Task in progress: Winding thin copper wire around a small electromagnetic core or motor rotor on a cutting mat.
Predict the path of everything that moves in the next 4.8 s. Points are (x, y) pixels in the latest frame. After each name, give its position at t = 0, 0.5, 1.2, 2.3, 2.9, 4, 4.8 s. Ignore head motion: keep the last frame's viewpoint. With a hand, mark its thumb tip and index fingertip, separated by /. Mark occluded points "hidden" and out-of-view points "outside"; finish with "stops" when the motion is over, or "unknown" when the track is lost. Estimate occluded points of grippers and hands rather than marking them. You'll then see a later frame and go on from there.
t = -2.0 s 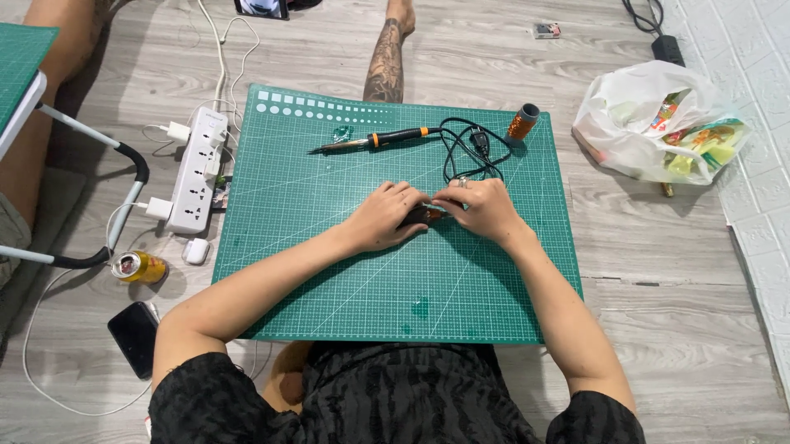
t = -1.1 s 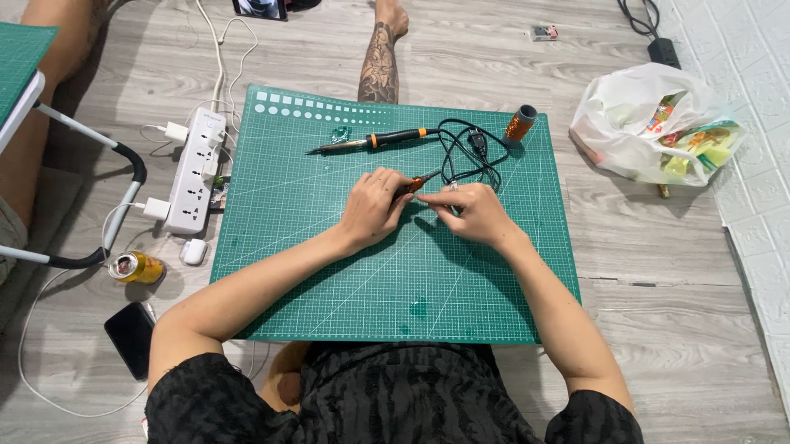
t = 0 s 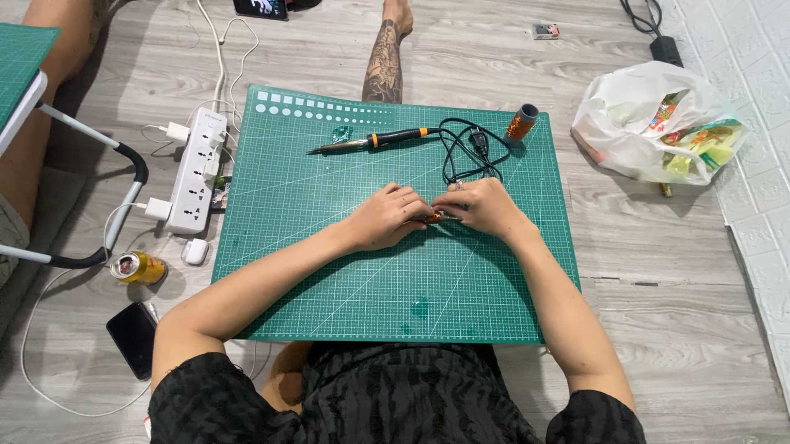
orange and black screwdriver-like tool: (433, 217) (428, 216) (413, 182) (427, 212) (424, 192) (430, 218) (420, 192)
left hand: (428, 225)/(428, 213) (428, 224)/(428, 201) (411, 190)/(415, 170) (427, 219)/(432, 190) (419, 198)/(423, 193) (428, 228)/(421, 215) (418, 200)/(427, 184)
right hand: (439, 207)/(439, 205) (435, 205)/(434, 207) (431, 205)/(417, 202) (434, 204)/(437, 205) (440, 204)/(437, 205) (436, 207)/(445, 208) (438, 209)/(428, 210)

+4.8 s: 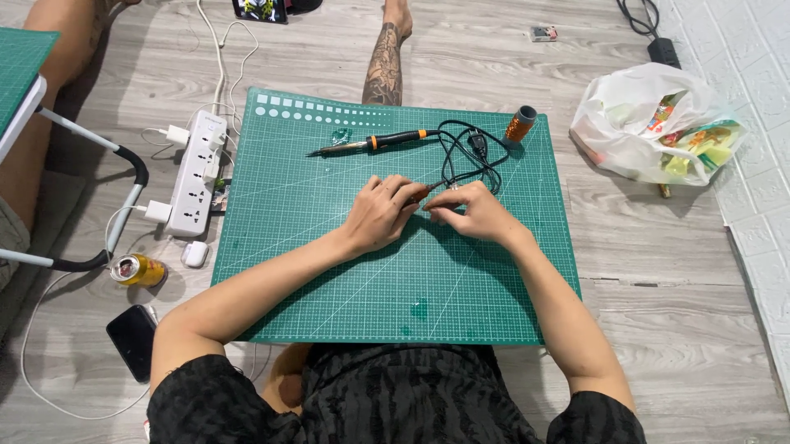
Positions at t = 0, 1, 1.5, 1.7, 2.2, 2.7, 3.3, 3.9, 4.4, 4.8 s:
orange and black screwdriver-like tool: (420, 194) (431, 220) (427, 213) (424, 205) (421, 206) (423, 219) (408, 189) (412, 194) (414, 196) (420, 204)
left hand: (418, 201)/(426, 186) (428, 229)/(432, 216) (424, 218)/(432, 201) (418, 212)/(430, 199) (416, 218)/(427, 199) (429, 224)/(425, 213) (413, 192)/(409, 181) (415, 199)/(414, 183) (418, 200)/(422, 183) (421, 209)/(428, 196)
right hand: (438, 210)/(427, 211) (435, 206)/(450, 204) (437, 211)/(447, 209) (441, 213)/(443, 209) (439, 210)/(436, 208) (442, 202)/(440, 202) (423, 213)/(416, 207) (428, 216)/(420, 220) (432, 214)/(423, 217) (443, 216)/(434, 218)

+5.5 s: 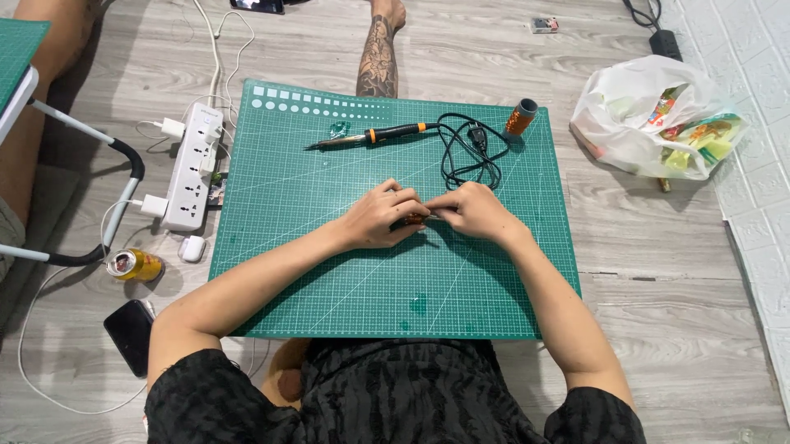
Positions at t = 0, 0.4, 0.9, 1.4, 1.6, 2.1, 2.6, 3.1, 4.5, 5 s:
orange and black screwdriver-like tool: (413, 218) (414, 222) (416, 222) (419, 212) (418, 209) (420, 204) (420, 199) (420, 196) stops
left hand: (423, 224)/(426, 213) (424, 228)/(425, 218) (425, 226)/(418, 215) (426, 213)/(419, 206) (425, 209)/(416, 205) (414, 209)/(412, 196) (414, 200)/(415, 186) (414, 198)/(416, 183) stops
right hand: (440, 212)/(424, 210) (438, 212)/(423, 211) (429, 205)/(437, 202) (427, 202)/(440, 204) (429, 202)/(438, 205) (428, 211)/(433, 205) (434, 205)/(437, 201) (433, 200)/(437, 205) (434, 197)/(438, 206) (439, 194)/(438, 206)

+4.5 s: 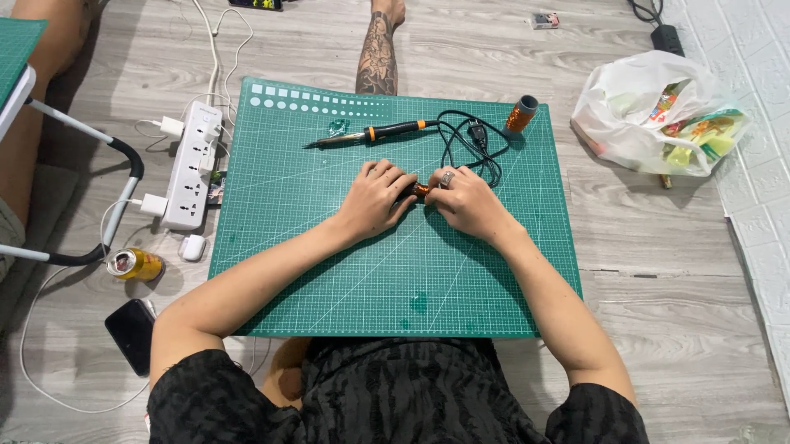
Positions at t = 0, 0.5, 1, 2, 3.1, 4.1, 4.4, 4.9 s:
left hand: (415, 194)/(417, 175) (414, 195)/(416, 177) (414, 190)/(416, 177) (414, 203)/(407, 189) (417, 194)/(407, 186) (420, 202)/(404, 189) (419, 195)/(405, 185) (417, 194)/(406, 183)

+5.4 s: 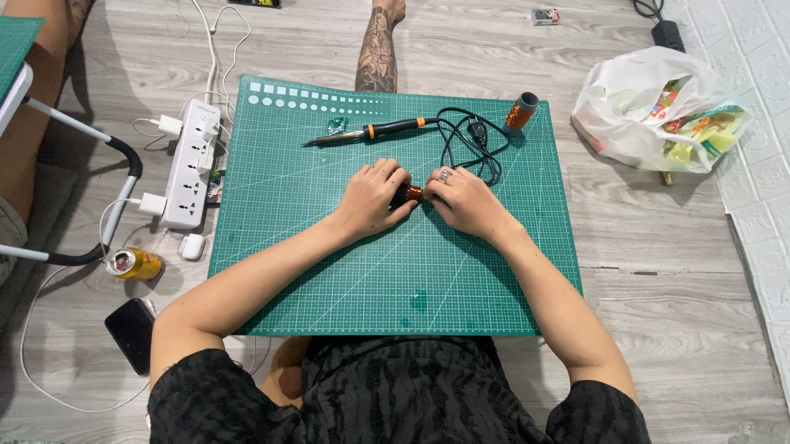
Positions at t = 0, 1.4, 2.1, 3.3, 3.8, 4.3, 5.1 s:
right hand: (432, 197)/(433, 198) (427, 200)/(429, 198) (428, 201)/(429, 199) (433, 197)/(430, 199) (425, 201)/(423, 196) (420, 202)/(419, 186) (416, 198)/(414, 188)

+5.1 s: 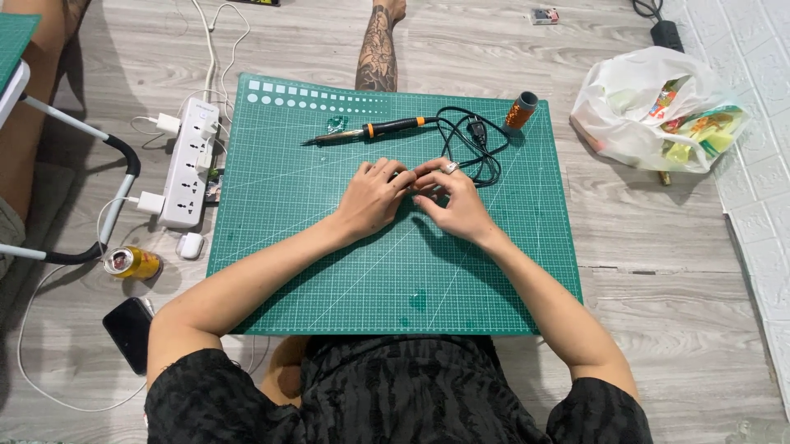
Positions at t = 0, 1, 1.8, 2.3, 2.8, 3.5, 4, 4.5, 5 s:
left hand: (405, 187)/(412, 180) (411, 196)/(417, 186) (413, 206)/(400, 189) (411, 204)/(407, 184) (410, 207)/(415, 186) (413, 201)/(404, 184) (415, 206)/(407, 183) (418, 204)/(416, 176) (414, 197)/(418, 170)
right hand: (415, 198)/(414, 187) (434, 191)/(421, 190) (424, 193)/(411, 195) (421, 192)/(414, 188) (415, 196)/(412, 191) (414, 194)/(404, 174) (416, 200)/(406, 173) (415, 195)/(415, 177) (421, 191)/(413, 172)

